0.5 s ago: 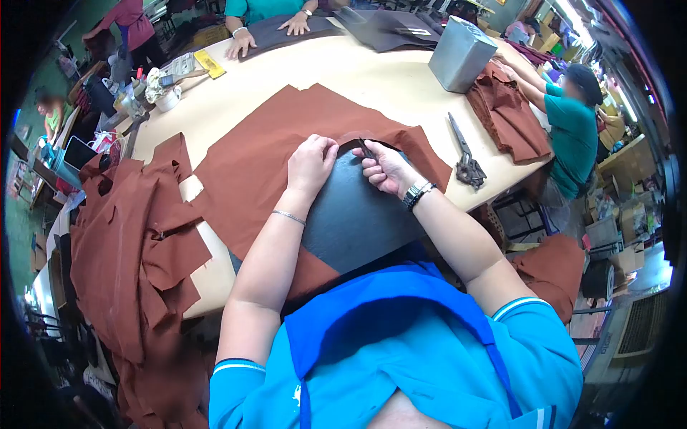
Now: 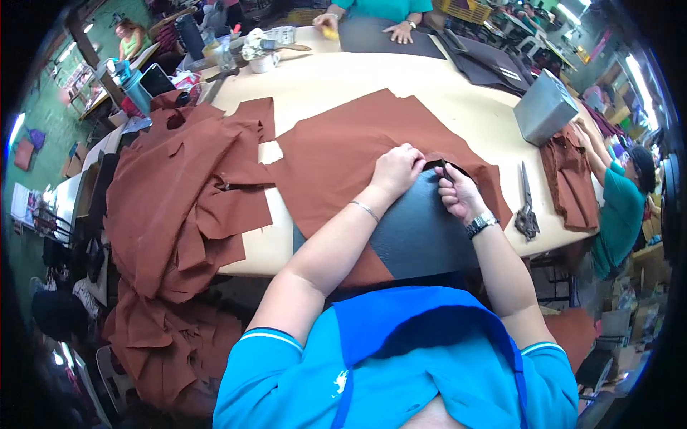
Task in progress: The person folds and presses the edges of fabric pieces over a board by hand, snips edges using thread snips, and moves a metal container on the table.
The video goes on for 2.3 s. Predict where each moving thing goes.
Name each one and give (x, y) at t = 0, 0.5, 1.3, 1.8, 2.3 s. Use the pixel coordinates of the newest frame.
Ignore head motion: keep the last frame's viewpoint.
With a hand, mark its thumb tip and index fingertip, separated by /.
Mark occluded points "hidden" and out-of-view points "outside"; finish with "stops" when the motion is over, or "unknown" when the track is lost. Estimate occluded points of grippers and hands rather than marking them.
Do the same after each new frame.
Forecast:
rust-brown fabric piece with curved cutout: (360, 137) (380, 127) (354, 145) (353, 178) (349, 169)
small black thread snips: (444, 172) (473, 192) (534, 182) stops
left hand: (424, 161)/(419, 161) (409, 168)/(406, 148) (368, 212)/(353, 166) (430, 231)/(422, 206) (430, 222)/(421, 205)
right hand: (447, 162)/(438, 170) (473, 173)/(462, 180) (449, 225)/(451, 201) (498, 206)/(497, 188) (441, 212)/(437, 204)

